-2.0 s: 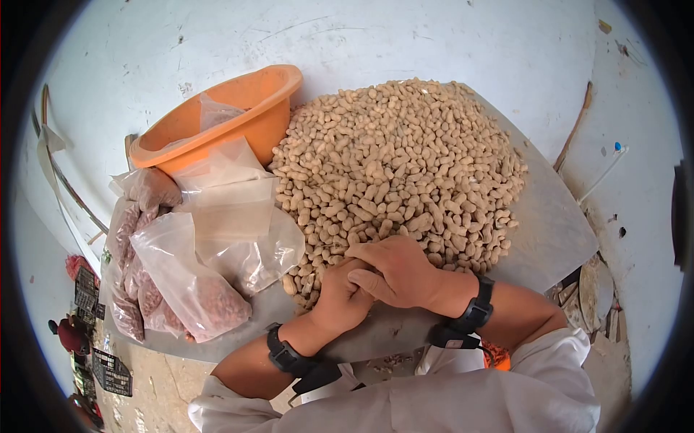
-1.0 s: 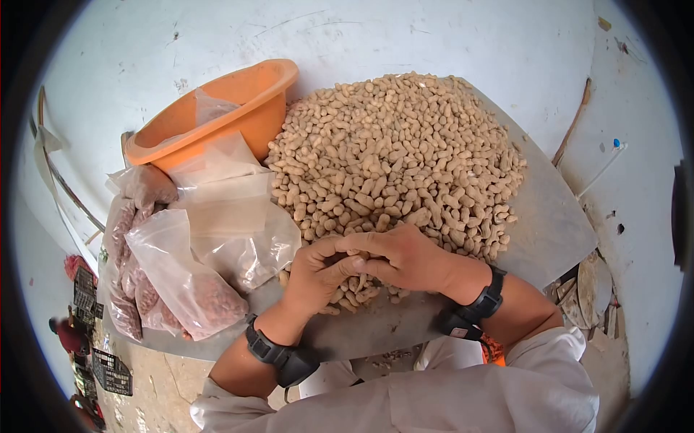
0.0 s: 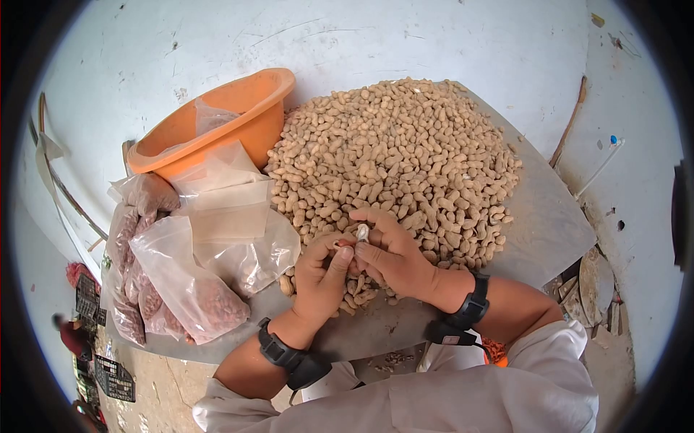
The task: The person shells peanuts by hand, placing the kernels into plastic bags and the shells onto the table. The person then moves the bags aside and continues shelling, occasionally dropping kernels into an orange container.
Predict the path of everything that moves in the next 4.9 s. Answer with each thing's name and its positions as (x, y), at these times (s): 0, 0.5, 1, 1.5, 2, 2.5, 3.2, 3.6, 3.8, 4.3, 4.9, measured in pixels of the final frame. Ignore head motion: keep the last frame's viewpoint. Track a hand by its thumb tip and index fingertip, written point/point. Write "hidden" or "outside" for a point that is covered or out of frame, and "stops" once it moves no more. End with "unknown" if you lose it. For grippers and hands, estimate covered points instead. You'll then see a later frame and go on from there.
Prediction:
tan peanut pod: (355, 239) (364, 227) (355, 238) (346, 249) (346, 252) (348, 252) (348, 253) (347, 253) (348, 253) (350, 254) (348, 245)
left hand: (349, 247)/(354, 244) (357, 257)/(367, 239) (361, 264)/(371, 248) (349, 257)/(349, 243) (353, 259)/(353, 247) (357, 259)/(356, 245) (356, 262)/(357, 246) (358, 261)/(357, 245) (357, 261)/(358, 246) (359, 262)/(358, 247) (337, 239)/(340, 242)
right hand: (358, 244)/(350, 229) (367, 224)/(350, 233) (364, 225)/(355, 238) (354, 247)/(345, 256) (354, 252)/(345, 252) (354, 255)/(344, 238) (355, 255)/(344, 237) (355, 255)/(343, 237) (359, 258)/(347, 241) (360, 255)/(348, 242) (369, 232)/(361, 219)

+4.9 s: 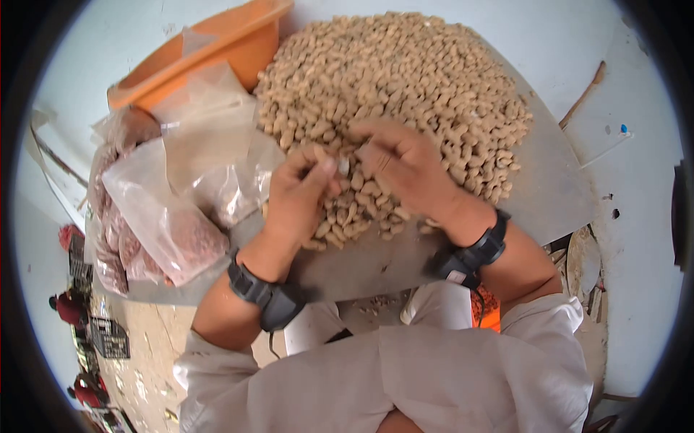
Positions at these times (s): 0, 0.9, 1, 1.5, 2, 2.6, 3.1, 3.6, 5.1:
tan peanut pod: (342, 166) (305, 168) (306, 169) hidden hidden hidden hidden hidden hidden
tan peanut pod: hidden hidden hidden (349, 157) (350, 160) (348, 169) (347, 168) (344, 172) (344, 153)
left hand: (328, 157)/(332, 162) (296, 144)/(315, 139) (299, 145)/(315, 140) (341, 167)/(347, 154) (349, 173)/(350, 157) (353, 181)/(352, 166) (355, 179)/(353, 165) (351, 180)/(353, 168) (346, 162)/(353, 165)
right hand: (367, 150)/(359, 135) (384, 154)/(371, 145) (383, 157)/(374, 148) (356, 152)/(348, 148) (352, 161)/(347, 155) (352, 171)/(344, 163) (352, 163)/(347, 158) (347, 169)/(345, 168) (363, 144)/(345, 141)

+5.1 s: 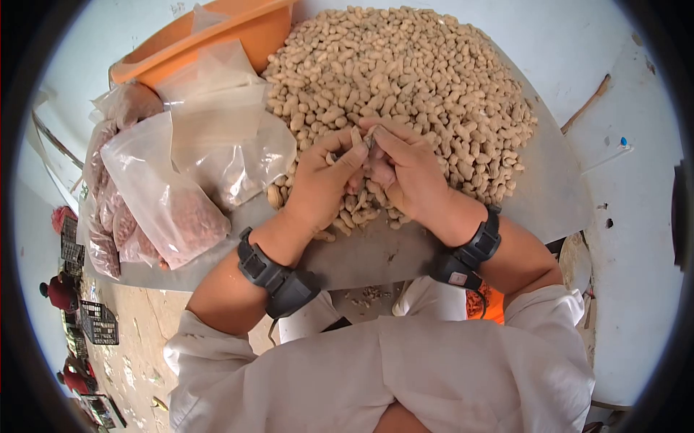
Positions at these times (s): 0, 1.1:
tan peanut pod: (361, 139) (310, 149)
left hand: (364, 147)/(369, 151) (303, 119)/(314, 130)
right hand: (381, 132)/(363, 127) (391, 171)/(399, 162)

